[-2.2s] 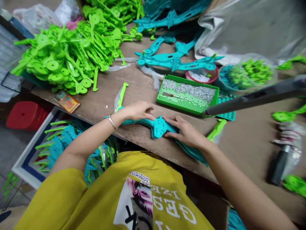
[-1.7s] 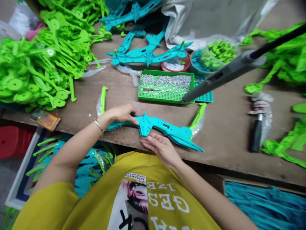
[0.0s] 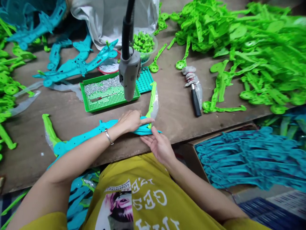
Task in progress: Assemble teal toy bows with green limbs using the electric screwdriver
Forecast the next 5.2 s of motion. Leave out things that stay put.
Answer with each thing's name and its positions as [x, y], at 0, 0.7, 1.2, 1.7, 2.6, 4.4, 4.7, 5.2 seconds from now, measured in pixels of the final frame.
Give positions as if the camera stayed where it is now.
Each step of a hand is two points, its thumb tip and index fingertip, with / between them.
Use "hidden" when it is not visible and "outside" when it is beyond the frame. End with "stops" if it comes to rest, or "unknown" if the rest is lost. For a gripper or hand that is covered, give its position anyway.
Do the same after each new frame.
teal toy bow with green limbs: [103, 130] [114, 132] [126, 125] [126, 124] [121, 128] [119, 122] [117, 121] [118, 118]
left hand: [155, 120]/[139, 122] [123, 118]/[118, 121] [109, 135]/[105, 136] [117, 130]/[108, 132] [85, 145]/[84, 141] unknown
right hand: [151, 127]/[146, 129] [156, 124]/[153, 125] [165, 118]/[161, 120] [87, 145]/[94, 143] [88, 146]/[94, 144] [86, 139]/[94, 139] [85, 136]/[93, 137] [112, 127]/[121, 120]

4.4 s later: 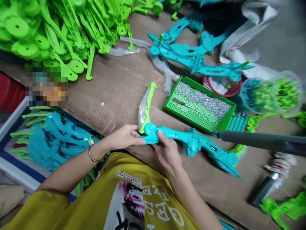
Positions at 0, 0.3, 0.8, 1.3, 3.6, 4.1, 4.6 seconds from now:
teal toy bow with green limbs: [193, 142] [194, 140] [196, 138] [200, 141] [149, 127] [173, 135] [173, 135]
grey electric screwdriver: [265, 141] [265, 141] [265, 141] outside [246, 159] outside [290, 121]
right hand: [158, 130]/[157, 132] [159, 127]/[157, 130] [198, 147]/[202, 144] [255, 114]/[267, 108] [165, 146]/[165, 129] [284, 113]/[283, 113] [256, 108]/[263, 109]

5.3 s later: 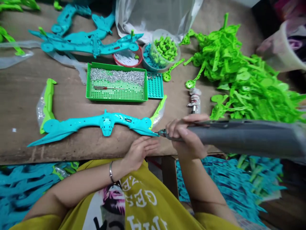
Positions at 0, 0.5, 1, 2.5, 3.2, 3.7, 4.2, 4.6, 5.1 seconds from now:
grey electric screwdriver: [234, 136] [209, 140] hidden [85, 58] [50, 55] [53, 59] [60, 67] [56, 64] [56, 65]
clear tub of small green pegs: [164, 49] [164, 49] [164, 49] [181, 40] [182, 83] [181, 78] stops
small red-handled hand tool: [104, 88] [104, 88] [104, 88] [104, 88] [104, 88] [102, 87] [104, 91] [107, 94] [107, 94]
left hand: [154, 140]/[153, 138] [150, 126]/[153, 133] [147, 129]/[153, 134] [102, 77]/[99, 75] [70, 73]/[69, 72] [71, 76]/[69, 75] [75, 77]/[73, 77] [74, 74]/[72, 73] [73, 74]/[71, 73]
right hand: [183, 127]/[187, 123] [168, 133]/[174, 128] unknown

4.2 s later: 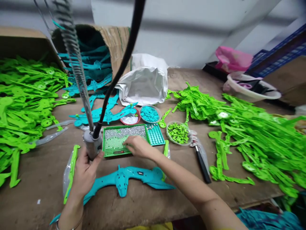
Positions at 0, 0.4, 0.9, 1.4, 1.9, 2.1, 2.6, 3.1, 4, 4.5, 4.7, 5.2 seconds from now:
handful of small teal pieces: hidden hidden [152, 111] [149, 117] [128, 139] [127, 141] stops

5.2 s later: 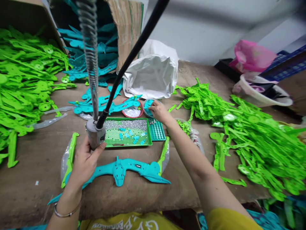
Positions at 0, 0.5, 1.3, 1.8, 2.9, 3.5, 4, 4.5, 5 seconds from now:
grey electric screwdriver: [96, 134] [112, 130] [136, 125] [155, 123] [157, 139] stops
clear tub of small green pegs: [183, 128] [181, 129] [155, 104] stops
right hand: [151, 110]/[146, 112] [181, 139]/[176, 134] [159, 115]/[154, 110] [169, 165]/[163, 162] [149, 144]/[142, 144] [136, 134]/[135, 131] [161, 140]/[160, 140] [164, 165]/[160, 165] [158, 166]/[154, 167]

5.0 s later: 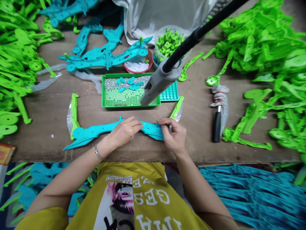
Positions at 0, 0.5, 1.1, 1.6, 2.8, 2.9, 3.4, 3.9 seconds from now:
grey electric screwdriver: [160, 82] [160, 82] [164, 79] [166, 71] [168, 74] [176, 76] [160, 116] [148, 115]
left hand: [139, 127]/[143, 129] [140, 135]/[145, 128] [147, 141]/[150, 129] [145, 140]/[152, 131] [150, 142]/[157, 131] stops
right hand: [164, 125]/[159, 125] [163, 125]/[159, 125] [142, 95]/[150, 81] [139, 83]/[148, 80] [145, 80]/[151, 77] [147, 86]/[152, 81] [140, 119]/[143, 112] [131, 122]/[134, 116]

